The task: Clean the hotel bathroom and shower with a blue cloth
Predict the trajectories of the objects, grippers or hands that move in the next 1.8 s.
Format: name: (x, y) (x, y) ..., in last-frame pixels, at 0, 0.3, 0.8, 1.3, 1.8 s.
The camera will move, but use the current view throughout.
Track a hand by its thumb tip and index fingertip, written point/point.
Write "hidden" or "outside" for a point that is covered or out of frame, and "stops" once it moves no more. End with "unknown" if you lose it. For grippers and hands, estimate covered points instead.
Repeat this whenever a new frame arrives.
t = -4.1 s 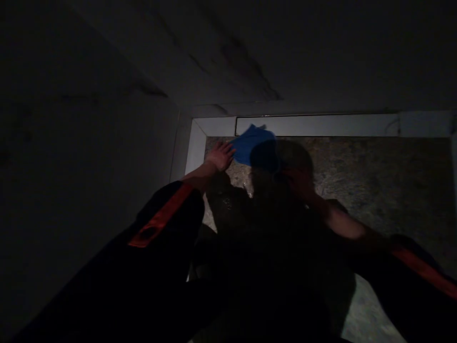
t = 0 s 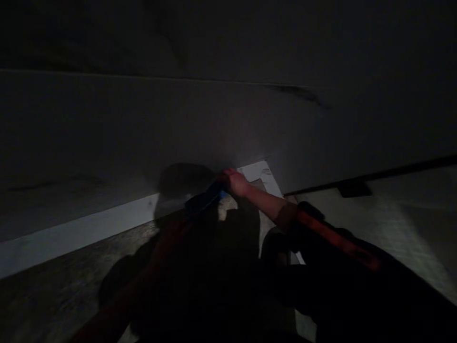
blue cloth: (206, 198) (193, 209) (276, 202) (297, 246) (295, 208)
right hand: (224, 184)/(218, 185) (203, 214)/(195, 212) (285, 214)/(280, 207) (318, 256)/(312, 248) (302, 205)/(296, 199)

